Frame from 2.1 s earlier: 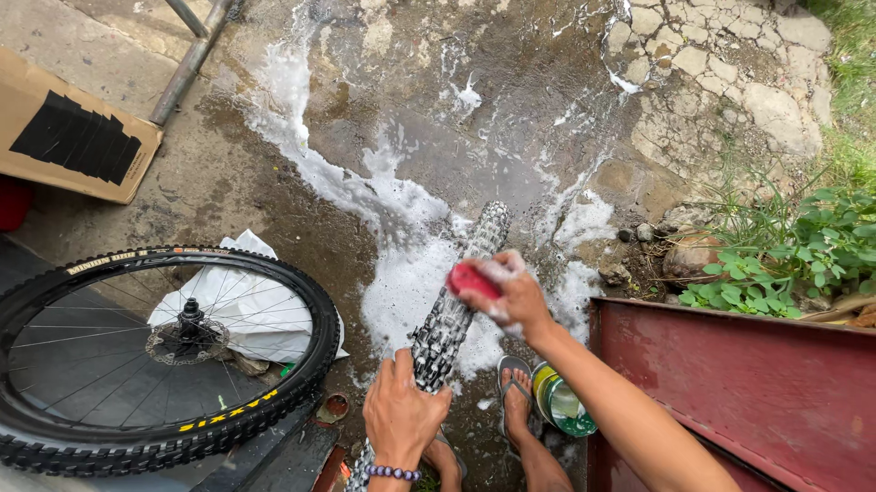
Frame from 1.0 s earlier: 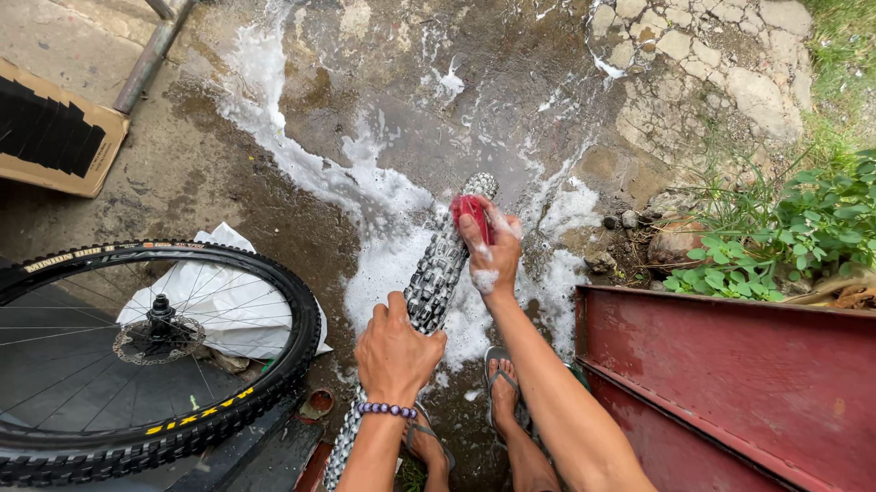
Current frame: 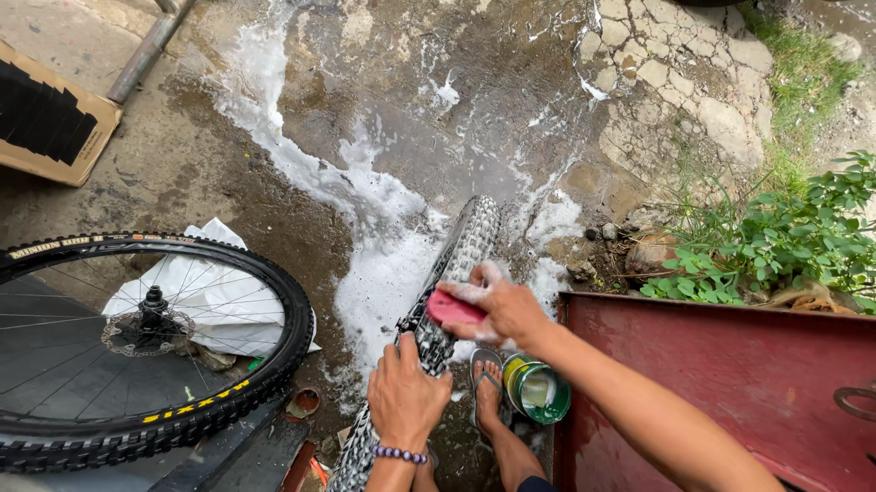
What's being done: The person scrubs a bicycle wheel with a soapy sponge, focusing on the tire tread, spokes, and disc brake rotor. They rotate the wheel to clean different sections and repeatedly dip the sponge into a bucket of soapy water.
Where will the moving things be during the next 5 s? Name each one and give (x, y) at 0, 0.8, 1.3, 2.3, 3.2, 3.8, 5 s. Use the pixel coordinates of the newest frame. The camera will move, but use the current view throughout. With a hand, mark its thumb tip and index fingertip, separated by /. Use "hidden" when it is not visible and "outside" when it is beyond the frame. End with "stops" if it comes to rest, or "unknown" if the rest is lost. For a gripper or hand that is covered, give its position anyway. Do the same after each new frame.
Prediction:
soapy bicycle wheel: (430, 339) (426, 370) (414, 370) (428, 327) (424, 363) (427, 367) (415, 324)
red scrub brush: (453, 309) (447, 329) (433, 339) (468, 226) (428, 348) (500, 255) (478, 203)
left hand: (441, 372)/(410, 339) (431, 453)/(394, 405) (427, 416)/(388, 376) (440, 358)/(402, 328) (424, 410)/(393, 372) (444, 453)/(406, 404) (410, 387)/(369, 351)
right hand: (452, 335)/(446, 291) (444, 342)/(435, 320) (432, 348)/(423, 317) (452, 245)/(456, 222) (432, 348)/(431, 325) (478, 272)/(471, 260) (472, 207)/(475, 204)

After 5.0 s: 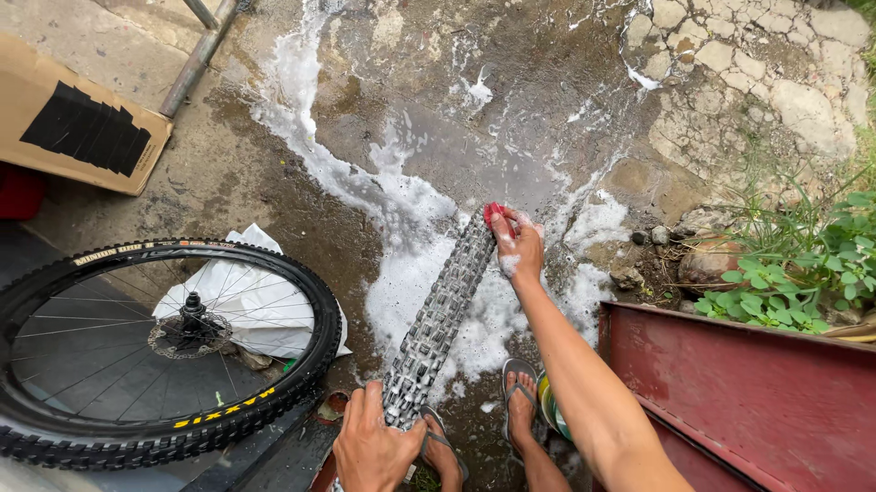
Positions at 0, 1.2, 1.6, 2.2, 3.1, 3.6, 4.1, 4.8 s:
soapy bicycle wheel: (424, 348) (416, 351) (426, 333) (425, 332) (414, 302) (427, 370) (431, 396) (432, 388)
red scrub brush: (494, 216) (439, 328) (479, 271) (497, 242) (456, 299) (455, 356) (487, 340) (479, 363)
left hand: (418, 416)/(377, 377) (436, 375)/(396, 352) (439, 372)/(399, 345) (432, 370)/(395, 333) (424, 333)/(387, 301) (461, 393)/(420, 361) (482, 470)/(440, 433) (478, 463)/(437, 428)
right hand: (487, 222)/(493, 216) (438, 325)/(446, 292) (484, 263)/(490, 249) (501, 238)/(504, 225) (451, 306)/(456, 283) (469, 369)/(464, 316) (492, 365)/(480, 322) (487, 358)/(483, 328)

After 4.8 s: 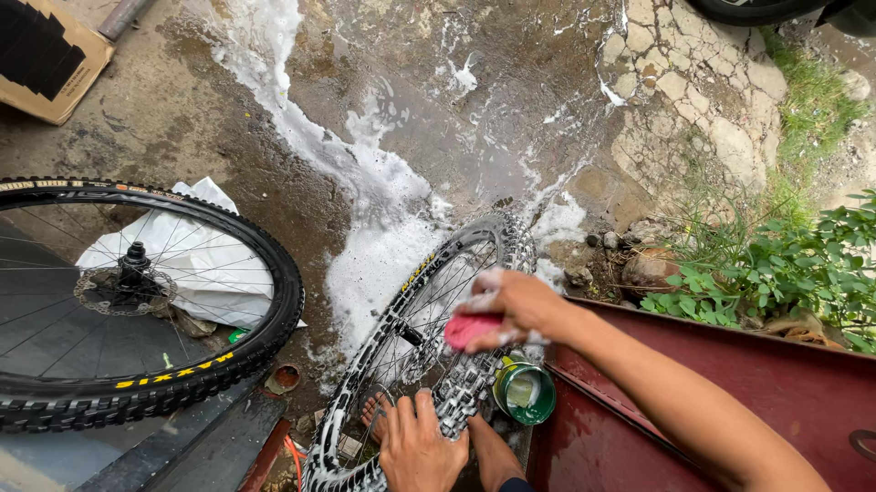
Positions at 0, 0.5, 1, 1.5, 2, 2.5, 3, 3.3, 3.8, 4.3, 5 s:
soapy bicycle wheel: (422, 353) (423, 339) (429, 314) (436, 310) (451, 307) (446, 318) (449, 299) (454, 301) (440, 337) (425, 349) (431, 351)
red scrub brush: (471, 329) (510, 225) (476, 268) (473, 287) (515, 208) (469, 290) (497, 250) (532, 187) (496, 238) (453, 335) (467, 329)
left hand: (463, 425)/(426, 391) (440, 401)/(403, 363) (438, 347)/(404, 315) (450, 338)/(414, 313) (462, 342)/(426, 307) (470, 352)/(434, 322) (472, 355)/(441, 307) (419, 404)/(387, 359) (448, 395)/(413, 350) (454, 394)/(417, 351) (478, 409)/(439, 365)
right hand: (481, 324)/(474, 297) (490, 241)/(501, 221) (469, 276)/(483, 245) (471, 282)/(482, 252) (490, 235)/(504, 215) (469, 310)/(476, 271) (494, 260)/(499, 230) (520, 198)/(529, 178) (479, 260)/(478, 239) (465, 325)/(454, 300) (485, 316)/(471, 301)

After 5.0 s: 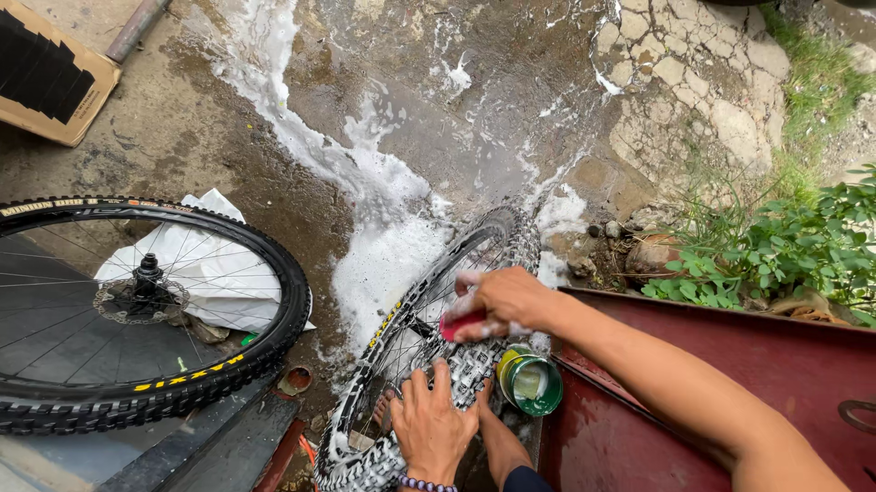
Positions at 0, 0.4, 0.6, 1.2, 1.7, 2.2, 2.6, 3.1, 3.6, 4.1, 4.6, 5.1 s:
soapy bicycle wheel: (427, 346) (430, 341) (428, 346) (429, 338) (430, 321) (430, 309) (427, 297) (427, 295) (432, 274) (438, 260) (427, 265) (417, 258)
red scrub brush: (461, 324) (468, 281) (492, 277) (491, 286) (463, 300) (481, 249) (465, 213) (481, 205) (476, 220) (455, 241) (439, 246) (469, 232)
left hand: (474, 402)/(436, 360) (465, 404)/(427, 358) (462, 423)/(425, 373) (478, 387)/(440, 349) (486, 364)/(446, 328) (446, 354)/(410, 317) (437, 340)/(395, 306) (434, 328)/(394, 294) (441, 312)/(404, 281) (455, 278)/(413, 236) (439, 267)/(403, 230) (435, 278)/(403, 237)
right hand: (479, 311)/(466, 297) (468, 294)/(463, 271) (484, 288)/(478, 268) (490, 307)/(481, 283) (454, 318)/(449, 291) (466, 270)/(480, 236) (473, 226)/(487, 198) (478, 220)/(491, 196) (468, 235)/(483, 202) (450, 259)/(467, 220) (436, 263)/(450, 222) (456, 249)/(470, 210)

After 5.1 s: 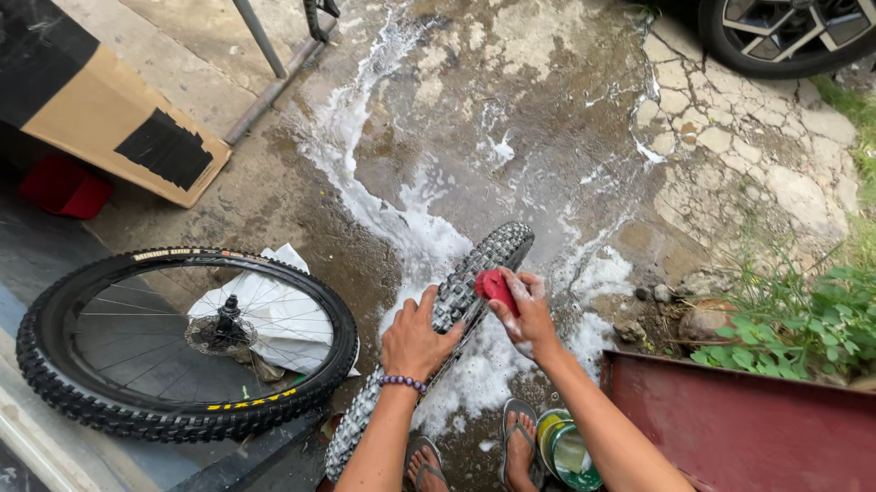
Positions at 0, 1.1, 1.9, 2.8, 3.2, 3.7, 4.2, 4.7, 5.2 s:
soapy bicycle wheel: (446, 312) (453, 330) (480, 319) (411, 310) (493, 346) (437, 342) (445, 339) (448, 343) (450, 348)
red scrub brush: (495, 290) (480, 292) (571, 313) (586, 383) (594, 420) (445, 342) (480, 269) (491, 271) (517, 249)
left hand: (461, 330)/(434, 293) (471, 346)/(433, 322) (477, 309)/(438, 292) (458, 410)/(436, 411) (490, 342)/(458, 319) (457, 360)/(422, 331) (463, 363)/(427, 339) (471, 362)/(434, 337) (428, 433)/(399, 395)
right hand: (483, 305)/(497, 270) (481, 297)/(482, 270) (580, 304)/(575, 305) (559, 467)/(578, 455) (593, 436)/(590, 407) (456, 328)/(461, 294) (465, 294)/(473, 266) (472, 297)/(477, 271) (499, 261)/(511, 244)

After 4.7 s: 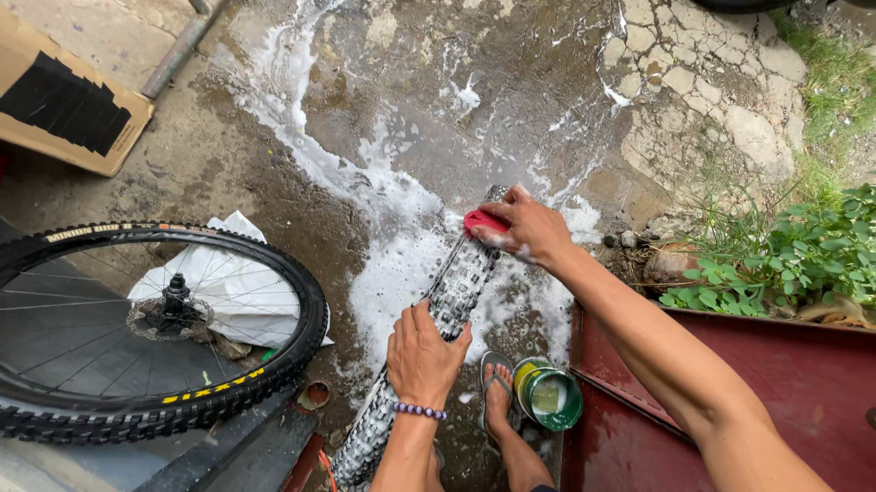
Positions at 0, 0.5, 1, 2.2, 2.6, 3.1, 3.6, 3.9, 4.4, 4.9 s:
soapy bicycle wheel: (441, 307) (441, 312) (425, 348) (436, 310) (443, 311) (444, 286) (448, 273) (451, 285) (452, 307) (446, 357)
red scrub brush: (485, 224) (512, 199) (440, 312) (499, 209) (512, 221) (488, 211) (473, 243) (468, 257) (540, 260) (490, 311)
left hand: (468, 327)/(425, 303) (423, 403)/(389, 367) (438, 382)/(401, 353) (444, 344)/(408, 299) (453, 347)/(418, 300) (452, 319)/(420, 277) (459, 297)/(427, 257) (458, 292)/(434, 257) (472, 348)/(436, 316) (493, 406)/(458, 374)
right hand: (464, 255)/(467, 224) (493, 213)/(504, 192) (442, 312)/(448, 272) (504, 206)/(508, 206) (512, 210)/(519, 203) (484, 229)/(498, 213) (460, 253)/(482, 230) (455, 274)/(479, 246) (526, 289)/(523, 251) (492, 338)/(483, 304)

